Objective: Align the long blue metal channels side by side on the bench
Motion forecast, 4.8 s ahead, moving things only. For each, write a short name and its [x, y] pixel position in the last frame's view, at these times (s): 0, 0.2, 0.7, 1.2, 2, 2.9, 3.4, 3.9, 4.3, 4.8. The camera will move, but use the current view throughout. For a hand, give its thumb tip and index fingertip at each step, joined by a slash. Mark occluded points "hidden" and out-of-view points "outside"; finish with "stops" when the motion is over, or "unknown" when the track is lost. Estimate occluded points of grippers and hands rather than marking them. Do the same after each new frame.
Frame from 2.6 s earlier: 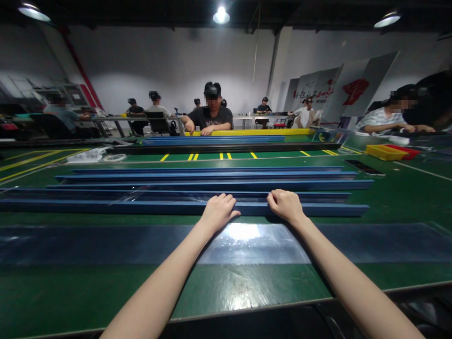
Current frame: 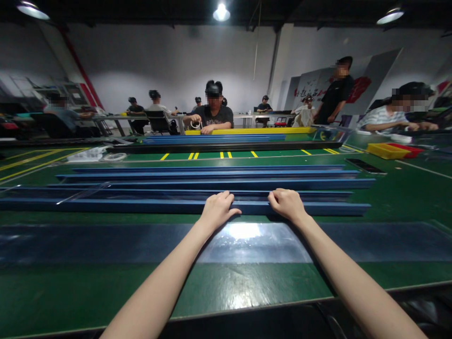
long blue metal channel: [173, 202] [175, 202] [196, 203] [199, 203] stops
left hand: [241, 211]/[231, 205] [242, 214]/[232, 205] [239, 212]/[232, 202] [239, 212]/[230, 207] [229, 213]/[223, 205] [225, 211]/[218, 205] stops
right hand: [270, 193]/[273, 202] [273, 193]/[276, 202] [295, 192]/[299, 203] [291, 194]/[298, 203] [250, 191]/[259, 200] [257, 194]/[263, 202] stops

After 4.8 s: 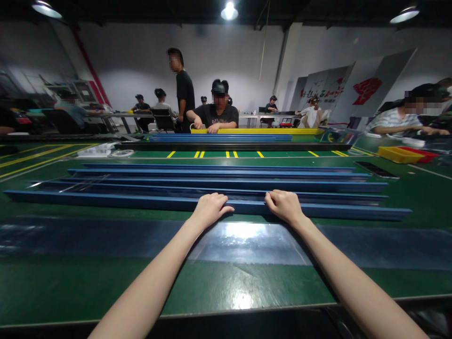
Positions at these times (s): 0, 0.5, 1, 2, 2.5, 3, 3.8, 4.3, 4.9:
long blue metal channel: [208, 201] [208, 200] [209, 200] [210, 201] [232, 202] [233, 202] [235, 202] [236, 202] [245, 202]
right hand: [267, 194]/[271, 204] [267, 194]/[271, 204] [267, 194]/[271, 204] [268, 192]/[271, 202] [289, 190]/[294, 203] [283, 194]/[291, 204] [262, 195]/[268, 204] [267, 194]/[271, 202] [278, 194]/[282, 204]

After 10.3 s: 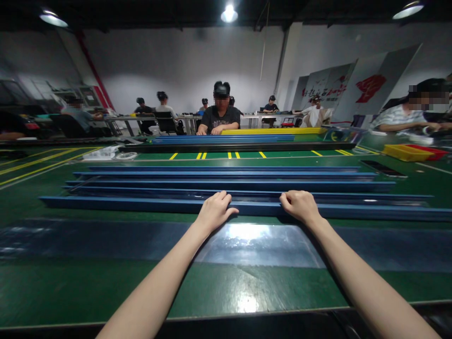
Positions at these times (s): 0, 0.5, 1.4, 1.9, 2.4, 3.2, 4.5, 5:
long blue metal channel: [249, 203] [252, 205] [257, 205] [259, 205] [260, 204] [279, 204] [278, 205] [283, 204]
right hand: [282, 194]/[286, 205] [289, 195]/[293, 207] [266, 192]/[272, 202] [256, 193]/[260, 203] [257, 193]/[260, 203] [279, 191]/[283, 202] [257, 193]/[263, 202] [264, 192]/[269, 202]

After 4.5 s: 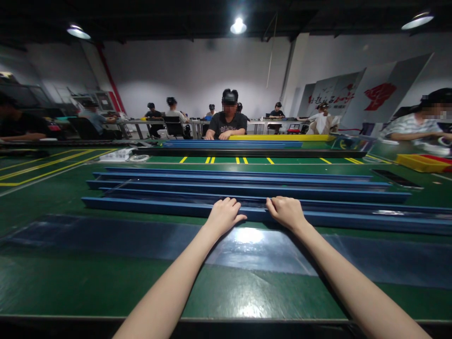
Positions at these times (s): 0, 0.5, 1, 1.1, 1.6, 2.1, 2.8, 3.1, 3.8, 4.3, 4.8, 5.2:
long blue metal channel: [289, 212] [294, 211] [301, 212] stops
right hand: [268, 199]/[273, 208] [274, 199]/[279, 209] [284, 199]/[288, 210] [283, 199]/[288, 210] [283, 199]/[287, 211] [283, 199]/[287, 211] [282, 199]/[287, 211] [282, 199]/[287, 212] [279, 202]/[285, 212] [270, 206]/[271, 213] [268, 211]/[270, 212] [267, 213]/[273, 215]

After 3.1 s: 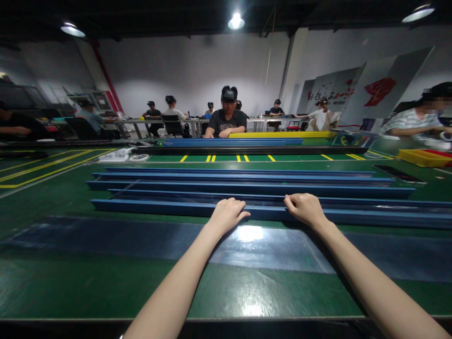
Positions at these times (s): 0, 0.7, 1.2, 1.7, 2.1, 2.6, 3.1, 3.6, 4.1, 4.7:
long blue metal channel: [306, 209] [306, 209] [307, 210] [307, 210] [307, 210] [306, 209] [307, 209] [320, 210] [325, 210] [325, 210]
right hand: [285, 196]/[291, 209] [282, 199]/[289, 209] [274, 203]/[274, 210] [271, 208]/[273, 210] [271, 211]/[276, 212] [271, 211]/[278, 213] [273, 210]/[278, 213] [287, 211]/[293, 214] [276, 213]/[288, 215] [266, 213]/[273, 212]

